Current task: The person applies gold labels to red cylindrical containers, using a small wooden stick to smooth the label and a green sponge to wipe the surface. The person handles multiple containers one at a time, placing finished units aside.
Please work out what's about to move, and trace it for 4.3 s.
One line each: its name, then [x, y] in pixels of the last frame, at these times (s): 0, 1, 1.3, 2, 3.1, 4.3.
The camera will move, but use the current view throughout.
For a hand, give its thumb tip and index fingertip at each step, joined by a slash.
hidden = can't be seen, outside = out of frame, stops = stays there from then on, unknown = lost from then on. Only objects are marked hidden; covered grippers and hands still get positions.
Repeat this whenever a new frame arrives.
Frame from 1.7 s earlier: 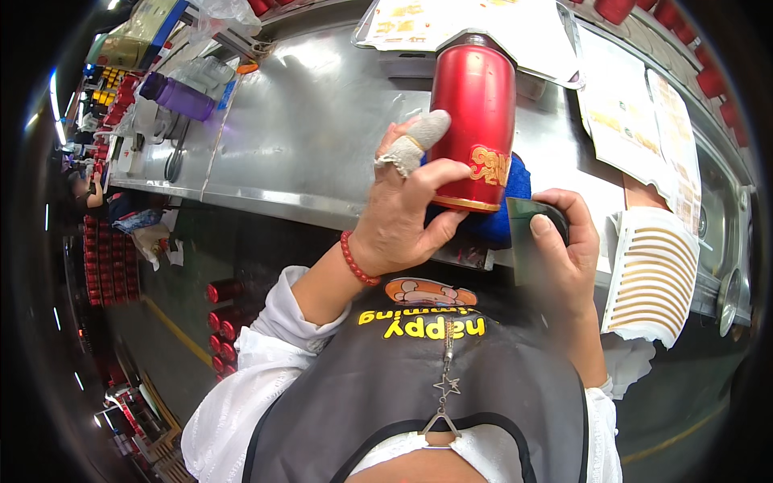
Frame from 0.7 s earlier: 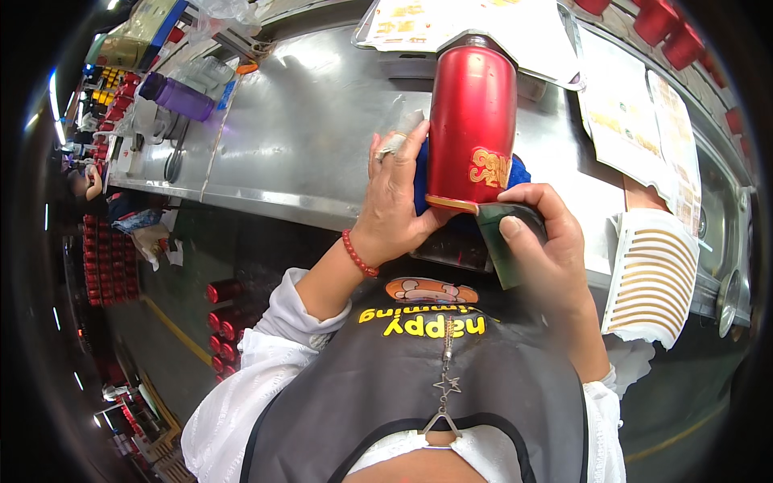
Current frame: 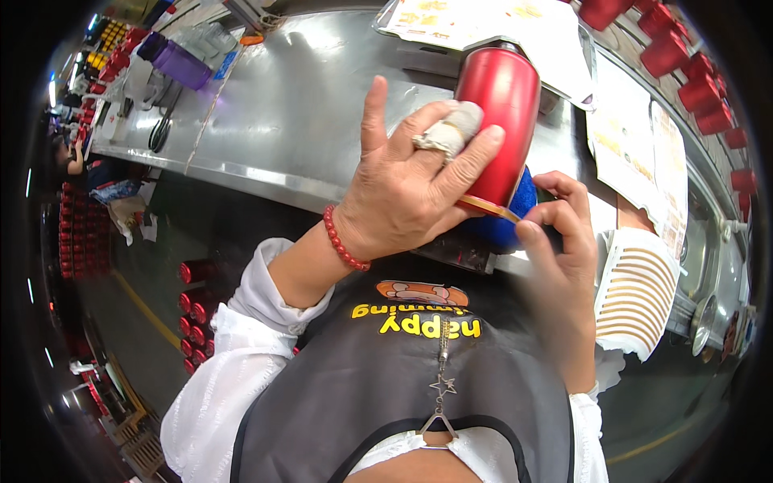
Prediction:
thin gold strip label: [489, 208] [485, 208] [487, 208] [507, 216] stops
left hand: [472, 204]/[495, 123] [467, 206]/[471, 111] [477, 207]/[483, 113] [476, 208]/[468, 111] [458, 221]/[487, 229] [462, 230]/[482, 239]
right hand: [517, 224]/[527, 227] [531, 239]/[548, 198] [517, 244]/[529, 232] [546, 241]/[555, 249] [532, 223]/[542, 234] [530, 225]/[539, 233]

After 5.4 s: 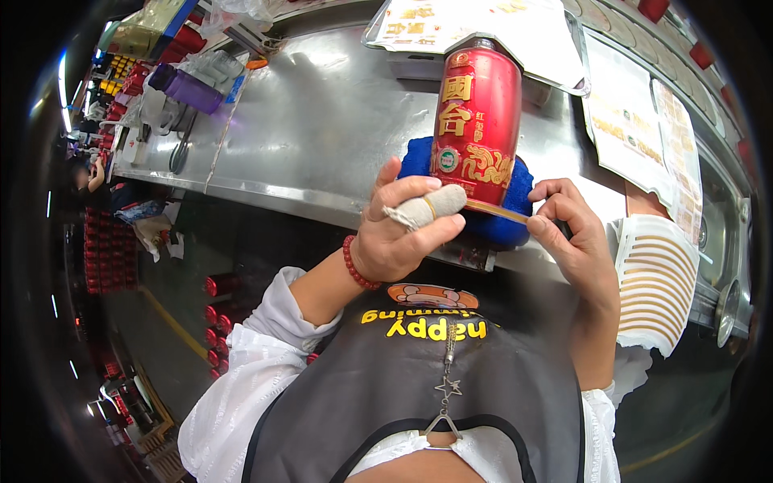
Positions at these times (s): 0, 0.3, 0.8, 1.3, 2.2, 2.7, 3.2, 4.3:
thin gold strip label: [495, 210] [514, 215] [495, 209] [485, 206] [492, 208] [486, 204] [499, 209] [476, 203]
left hand: [442, 222]/[454, 223] [470, 229]/[489, 235] [446, 223]/[463, 222] [462, 208]/[472, 187] [440, 219]/[457, 212] [463, 205]/[474, 180] [459, 224]/[472, 234] [467, 206]/[470, 167]
right hand: [528, 221]/[542, 232] [527, 222]/[539, 229] [521, 217]/[537, 225] [517, 216]/[532, 225] [527, 222]/[542, 231] [516, 215]/[532, 224] [516, 215]/[531, 224] [503, 213]/[519, 218]

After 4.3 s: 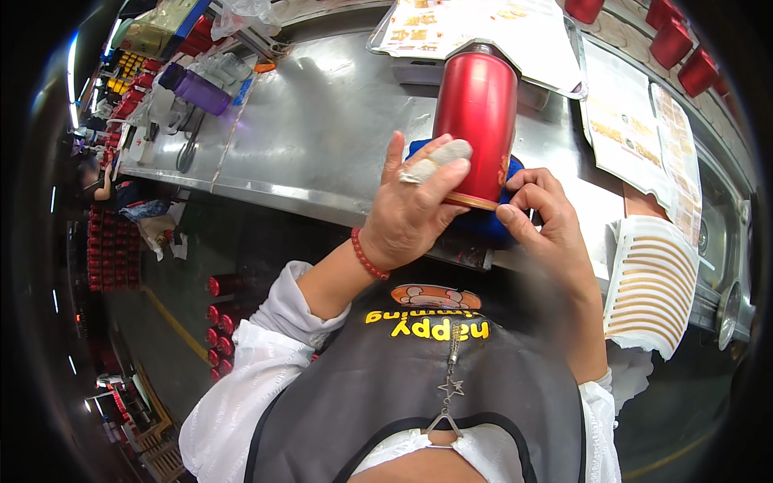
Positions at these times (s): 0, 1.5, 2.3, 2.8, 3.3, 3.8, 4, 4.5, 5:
red bottle with gold decoration: [475, 126] [475, 126] [475, 128] [477, 127] [476, 129] [465, 127] [482, 130] [453, 139] [456, 139]
thin gold strip label: [473, 202] [463, 199] [466, 202] [467, 203] [468, 205] [475, 209] [479, 211] [440, 220] [443, 219]
left hand: [465, 205]/[467, 166] [481, 198]/[440, 114] [466, 204]/[432, 132] [480, 224]/[504, 218] [425, 217]/[440, 198] [468, 231]/[489, 237] [431, 227]/[452, 222] [399, 200]/[402, 174] [407, 207]/[398, 169]
right hand: [500, 212]/[516, 217] [500, 232]/[499, 194] [499, 234]/[500, 194] [501, 229]/[503, 193] [498, 234]/[497, 196] [657, 184]/[655, 158] [696, 195]/[701, 190] [701, 215]/[696, 221] [707, 179]/[708, 184]

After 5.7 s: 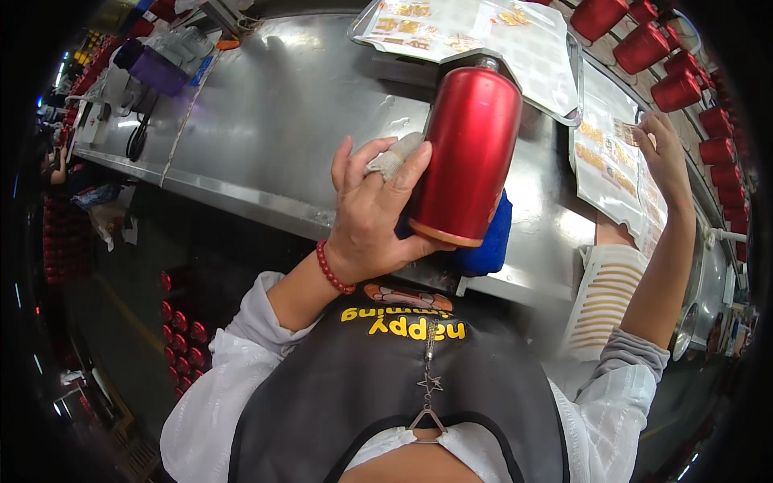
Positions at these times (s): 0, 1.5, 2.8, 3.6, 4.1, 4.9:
green scraper with black grip: hidden hidden hidden [473, 175] [565, 164] [475, 76]
square gold seal label: [626, 133] [476, 144] [480, 134] stops
left hand: [455, 242]/[429, 143] [472, 167]/[427, 90] [478, 141]/[436, 83] [448, 166]/[437, 61] [479, 177]/[507, 132] [415, 113]/[416, 67]
right hand: [637, 130]/[645, 132] [493, 176]/[490, 129] [494, 176]/[505, 125] [482, 197]/[473, 181] [553, 147]/[564, 142] [459, 84]/[474, 73]

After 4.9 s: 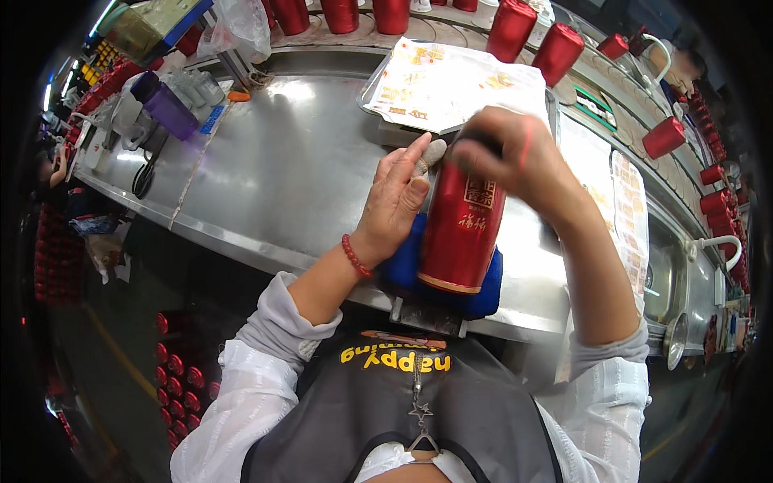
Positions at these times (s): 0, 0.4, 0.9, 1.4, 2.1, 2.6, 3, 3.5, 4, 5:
red bottle with gold decoration: [464, 215] [467, 210] [422, 256] [207, 358] [172, 294] [170, 312] [169, 331] [169, 331] [169, 331] hidden
red embossed bottle: hidden hidden hidden hidden hidden hidden hidden [360, 136] [445, 195] [472, 234]
green scraper with black grip: [473, 145] [521, 151] hidden hidden hidden hidden hidden hidden hidden hidden
square gold seal label: [479, 193] [474, 196] [450, 252] [218, 344] hidden hidden hidden hidden hidden hidden
left hand: [425, 180]/[423, 138] [460, 121]/[479, 148] [440, 160]/[436, 168] [180, 341]/[175, 341] [166, 288]/[166, 297] [172, 277]/[165, 285] [283, 350]/[265, 342] outside [239, 446]/[232, 454] [474, 171]/[491, 191]
right hand: [463, 156]/[474, 145] [521, 151]/[524, 141] [575, 51]/[578, 48] [438, 225]/[431, 195] [443, 214]/[444, 185] [428, 211]/[426, 182] [427, 236]/[414, 211] [417, 238]/[400, 226] [426, 245]/[406, 216] [531, 178]/[501, 178]

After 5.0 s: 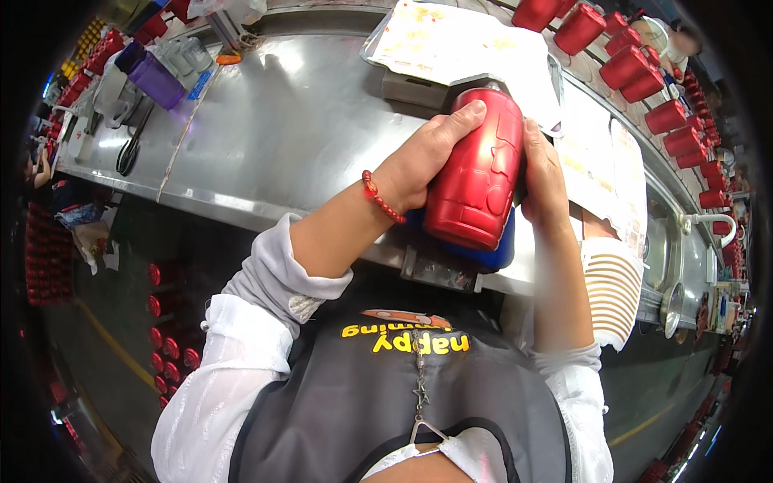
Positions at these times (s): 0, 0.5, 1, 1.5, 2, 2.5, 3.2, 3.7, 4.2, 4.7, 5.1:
red embossed bottle: [476, 169] [482, 166] [478, 174] [476, 171] [483, 165] [486, 175] [482, 153] [463, 150] stops
gold label with two large characters: hidden hidden hidden hidden hidden [550, 125] [523, 95] [540, 92] [481, 140] stops
left hand: [479, 104]/[492, 129] [461, 126]/[455, 106] [452, 139]/[447, 115] [459, 136]/[454, 111] [473, 115]/[461, 83] [533, 117]/[530, 112] [477, 245]/[462, 137] [455, 226]/[429, 128] [467, 174]/[427, 105] [463, 137]/[439, 98] [474, 144]/[441, 100]
right hand: [530, 118]/[500, 120] [513, 57]/[495, 47] [563, 100]/[545, 94] [556, 99]/[566, 106] [575, 86]/[579, 83] [570, 114]/[576, 114] [526, 76]/[529, 73] [564, 82]/[573, 88] [490, 103]/[504, 104] [484, 99]/[501, 102] [485, 99]/[499, 99]

